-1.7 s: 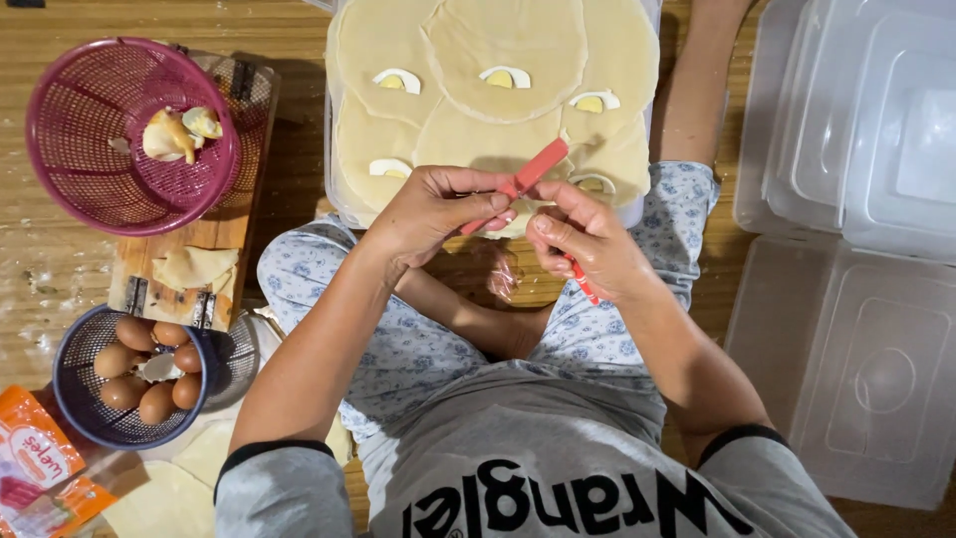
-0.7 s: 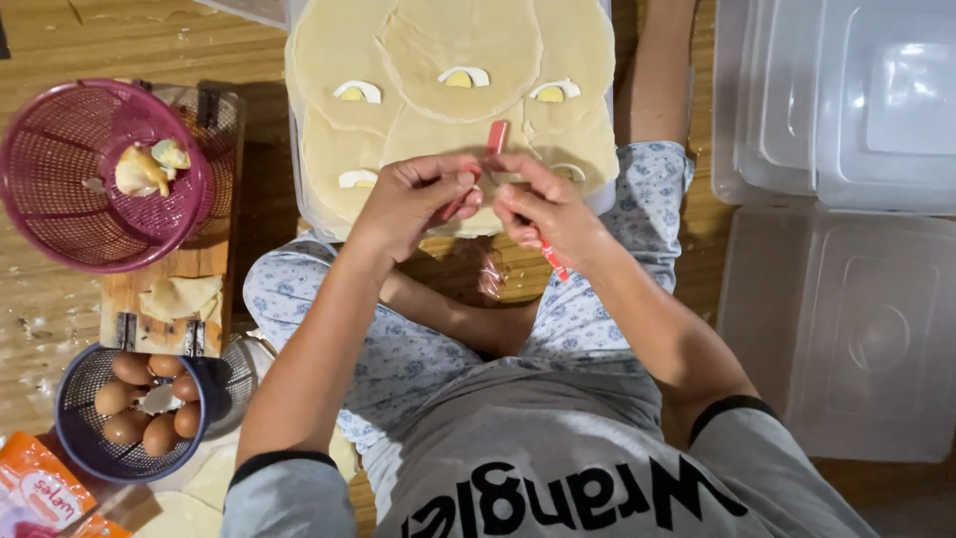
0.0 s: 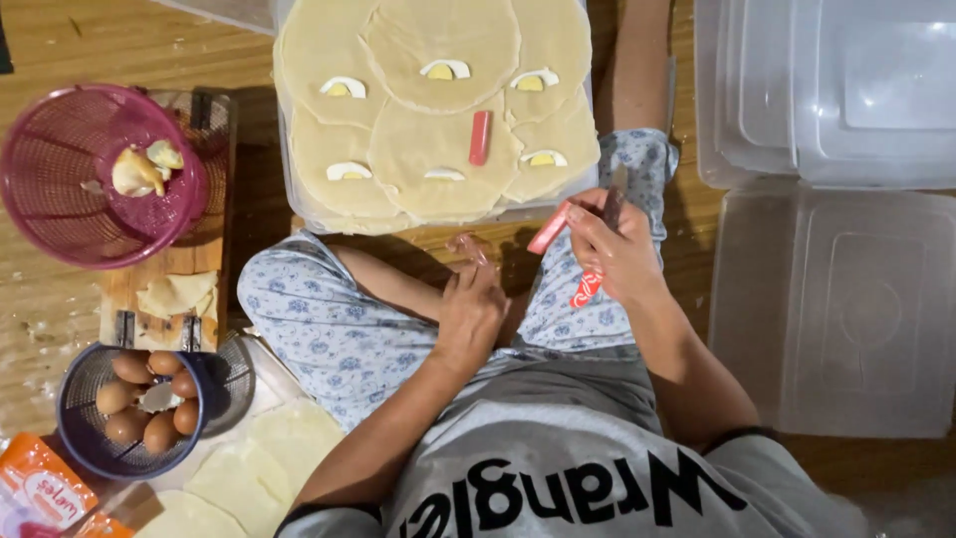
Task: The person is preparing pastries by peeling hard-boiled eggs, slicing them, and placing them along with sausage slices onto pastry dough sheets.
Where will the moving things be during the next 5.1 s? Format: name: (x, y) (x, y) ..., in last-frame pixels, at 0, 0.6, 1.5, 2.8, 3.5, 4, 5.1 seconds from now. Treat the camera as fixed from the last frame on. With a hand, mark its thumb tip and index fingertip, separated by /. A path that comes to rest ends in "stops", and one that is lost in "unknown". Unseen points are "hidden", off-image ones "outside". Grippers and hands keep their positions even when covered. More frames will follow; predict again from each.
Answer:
red-handled knife: (605, 239) (568, 268) (500, 255) (502, 226) (497, 201) (504, 176) (474, 211)
pink sausage piece: (550, 229) (489, 230) (465, 223) (472, 205) (466, 183) (444, 170) (454, 189)
clear plastic sausage casing: (471, 250) (482, 268) (482, 268) hidden hidden hidden hidden
left hand: (508, 301)/(496, 289) (504, 248)/(491, 210) (458, 220)/(458, 193) (473, 208)/(470, 178) (469, 182)/(461, 158) (437, 165)/(430, 140) (448, 186)/(441, 156)
right hand: (575, 209)/(570, 213) (545, 253)/(537, 233) (507, 261)/(491, 222) (506, 245)/(493, 201) (510, 219)/(491, 171) (513, 189)/(497, 153) (488, 229)/(469, 190)

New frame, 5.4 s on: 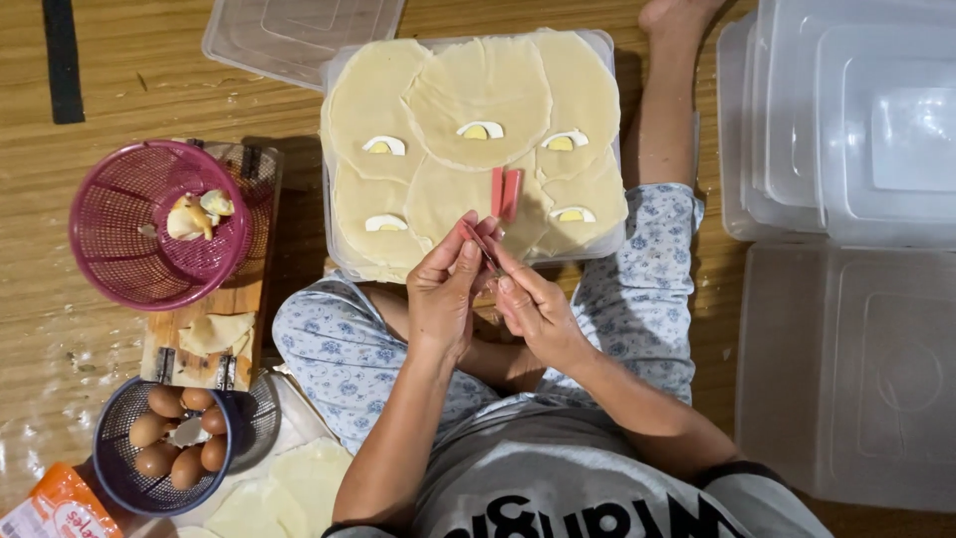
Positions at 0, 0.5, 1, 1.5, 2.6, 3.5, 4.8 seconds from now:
red-handled knife: (496, 265) (499, 265) (523, 279) (531, 237) (562, 264) (521, 266) (552, 247)
pink sausage piece: (478, 244) (481, 243) (477, 234) hidden (448, 185) stops
pink sausage piece: (497, 191) (497, 191) (497, 191) (497, 191) (513, 235) (503, 243) (492, 229)
left hand: (472, 243)/(465, 213) (479, 243)/(472, 215) (498, 234)/(485, 208) (468, 187)/(464, 167) (507, 229)/(501, 208) (501, 246)/(498, 221) (490, 234)/(482, 209)
right hand: (507, 280)/(490, 242) (508, 279)/(495, 244) (531, 258)/(508, 231) (540, 219)/(517, 206) (574, 264)/(550, 234) (529, 281)/(517, 238) (550, 248)/(541, 200)

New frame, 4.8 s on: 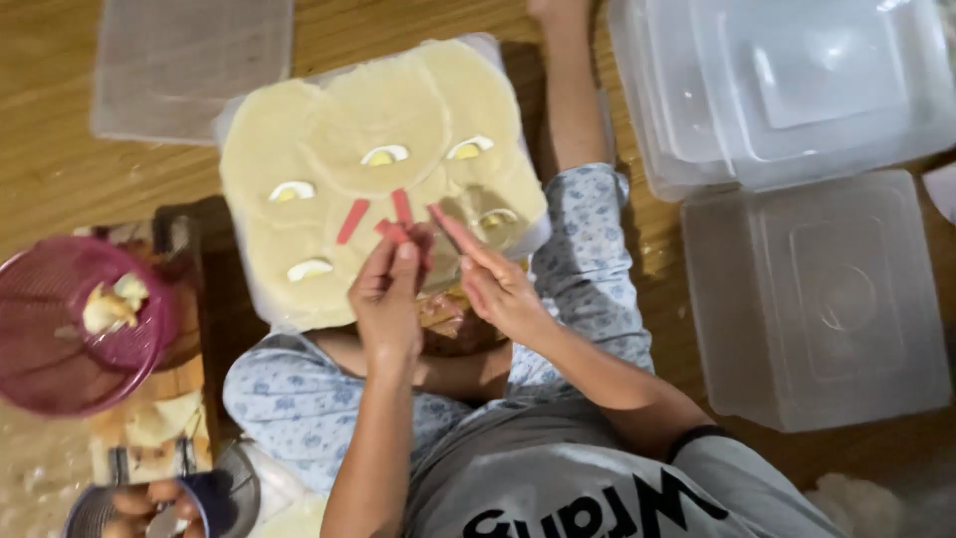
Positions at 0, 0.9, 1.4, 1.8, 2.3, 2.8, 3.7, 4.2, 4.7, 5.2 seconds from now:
red-handled knife: (463, 251) (444, 265) (441, 271) (442, 264) (471, 282) (511, 151) (455, 195) (480, 170) (495, 188) (440, 185)
pink sausage piece: (353, 221) (353, 221) (353, 221) (353, 221) (353, 221) (353, 221) hidden hidden (360, 188) hidden
pink sausage piece: (403, 242) (423, 243) (420, 247) (420, 236) (420, 246) (424, 237) (396, 153) (384, 147) stops
pink sausage strip: hidden (442, 204) (442, 204) (442, 204) (442, 204) (442, 204) (449, 210) (455, 187) (487, 212) hidden
pink sausage strip: hidden hidden hidden hidden hidden (486, 167) (478, 141) stops
left hand: (405, 247)/(394, 223) (416, 244)/(408, 216) (425, 253)/(414, 225) (437, 262)/(423, 234) (435, 254)/(427, 237) (424, 223)/(430, 212) (397, 158)/(400, 141) (366, 193)/(371, 198) (406, 235)/(410, 217) (409, 244)/(401, 240)
right hand: (461, 252)/(442, 206) (452, 272)/(430, 235) (446, 285)/(431, 242) (441, 269)/(426, 229) (472, 260)/(444, 238) (496, 168)/(507, 179) (458, 225)/(472, 209) (463, 197)/(473, 184) (496, 211)/(504, 203) (441, 217)/(451, 206)

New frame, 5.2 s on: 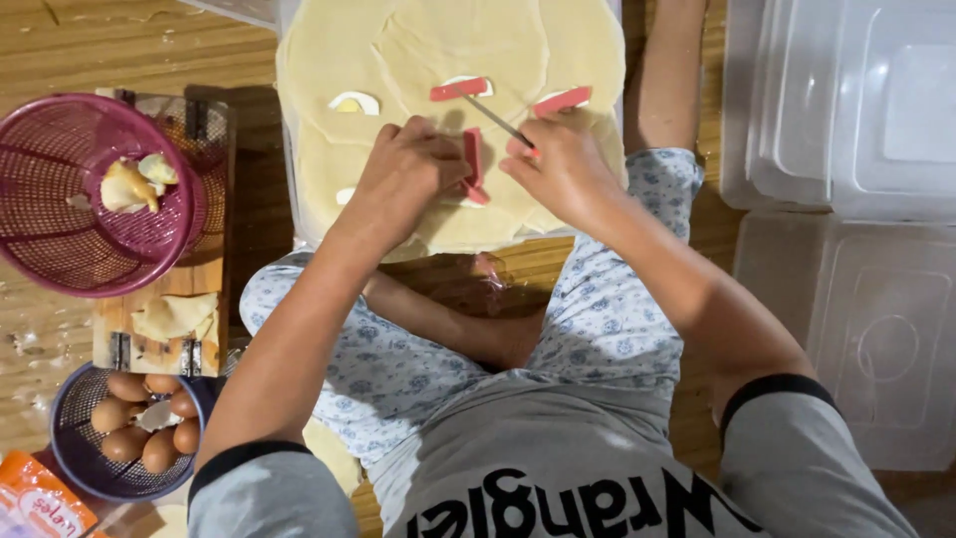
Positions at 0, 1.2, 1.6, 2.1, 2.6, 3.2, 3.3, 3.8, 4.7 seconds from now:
red-handled knife: (515, 134) (494, 134) (469, 176) (468, 173) (592, 155) (638, 100) (639, 96) (638, 99) (661, 116)
pink sausage strip: (472, 155) (409, 139) (367, 135) (355, 191) stops
pink sausage strip: (474, 193) (454, 170) (449, 198) (453, 197) (471, 195) stops
left hand: (472, 193)/(465, 187) (396, 151)/(398, 130) (359, 147)/(365, 130) (352, 193)/(343, 190) (282, 161)/(278, 159) (313, 157)/(297, 140) (311, 153)/(299, 138) (264, 154)/(258, 137) (281, 162)/(288, 148)
right hand: (508, 170)/(522, 160) (483, 177)/(487, 173) (469, 196)/(471, 198) (468, 202)/(466, 192) (559, 144)/(554, 131) (621, 114)/(619, 107) (625, 111)/(621, 107) (616, 112)/(614, 102) (633, 109)/(633, 115)

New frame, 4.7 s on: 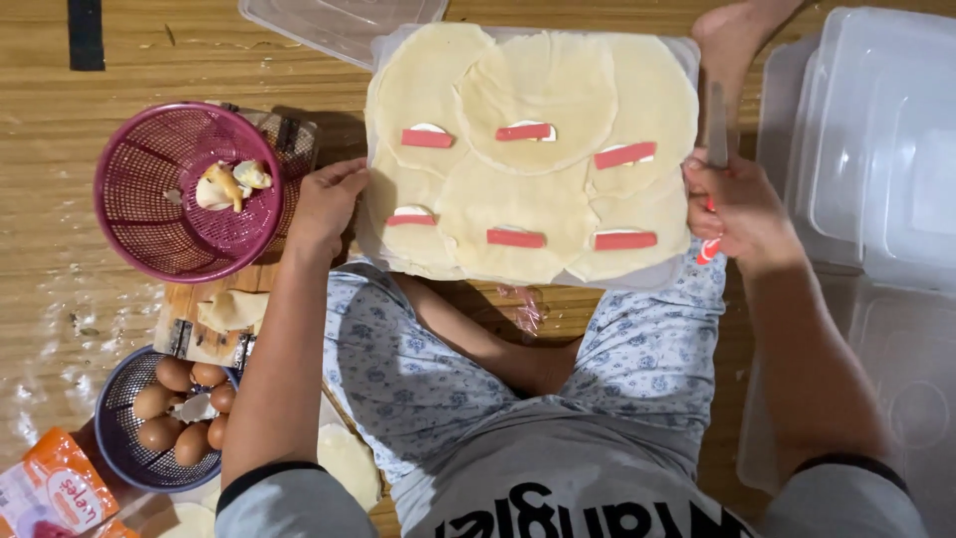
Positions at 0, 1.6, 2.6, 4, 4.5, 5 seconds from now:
red-handled knife: (714, 176) hidden (496, 358) (484, 372) (493, 367) (485, 362)
plastic tray of dough sheets with egg slices: (530, 155) (901, 154) hidden hidden hidden hidden
large peeled boiled egg piece: (218, 188) (218, 188) (218, 188) (218, 188) (213, 196) (176, 206)
left hand: (363, 177)/(368, 165) (762, 255)/(763, 218) (60, 410)/(15, 405) (109, 368)/(107, 369) (213, 200)/(201, 179) (180, 220)/(172, 186)
right hand: (689, 168)/(688, 173) (892, 137)/(895, 133) (483, 369)/(468, 354) (474, 377)/(465, 365) (484, 372)/(472, 353) (481, 369)/(474, 348)

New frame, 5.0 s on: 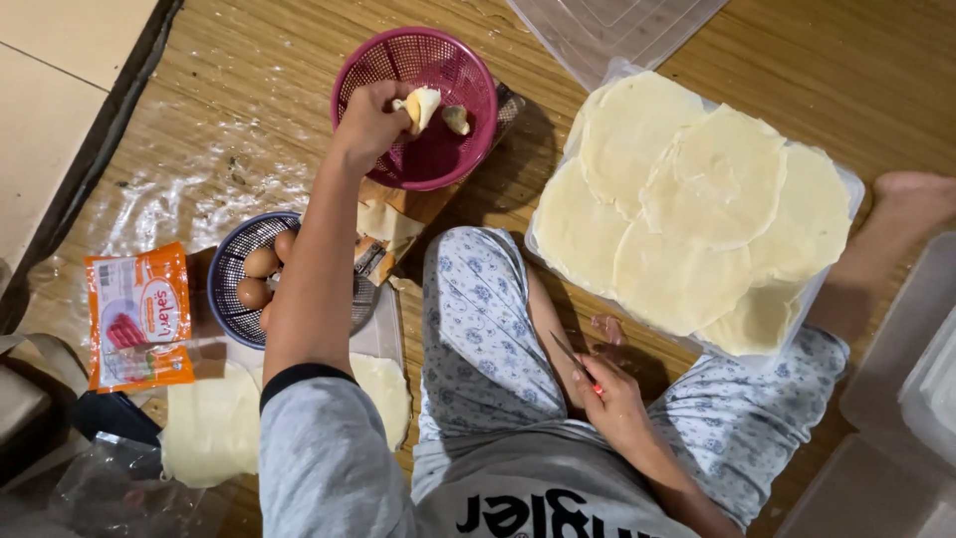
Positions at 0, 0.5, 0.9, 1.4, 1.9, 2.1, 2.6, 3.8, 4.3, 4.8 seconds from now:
red-handled knife: (584, 374) (550, 257) (451, 162) (450, 161) (470, 178) (473, 164) (468, 186) (446, 172) (473, 170) (557, 227)
large peeled boiled egg piece: (418, 108) (423, 117) (416, 123) (414, 131) (408, 137) (397, 134) (401, 143) (410, 143) (398, 154) (523, 210)
left hand: (409, 120)/(418, 91) (424, 116)/(423, 96) (399, 107)/(408, 107) (419, 146)/(410, 115) (411, 154)/(404, 113) (412, 158)/(400, 119) (411, 147)/(406, 131) (411, 146)/(411, 136) (394, 152)/(402, 125) (515, 222)/(520, 187)
right hand: (578, 378)/(579, 356) (559, 262)/(535, 257) (443, 163)/(449, 129) (443, 156)/(436, 131) (452, 146)/(449, 122) (460, 140)/(460, 121) (449, 163)/(441, 133) (435, 171)/(434, 135) (449, 143)/(449, 115) (527, 214)/(530, 206)

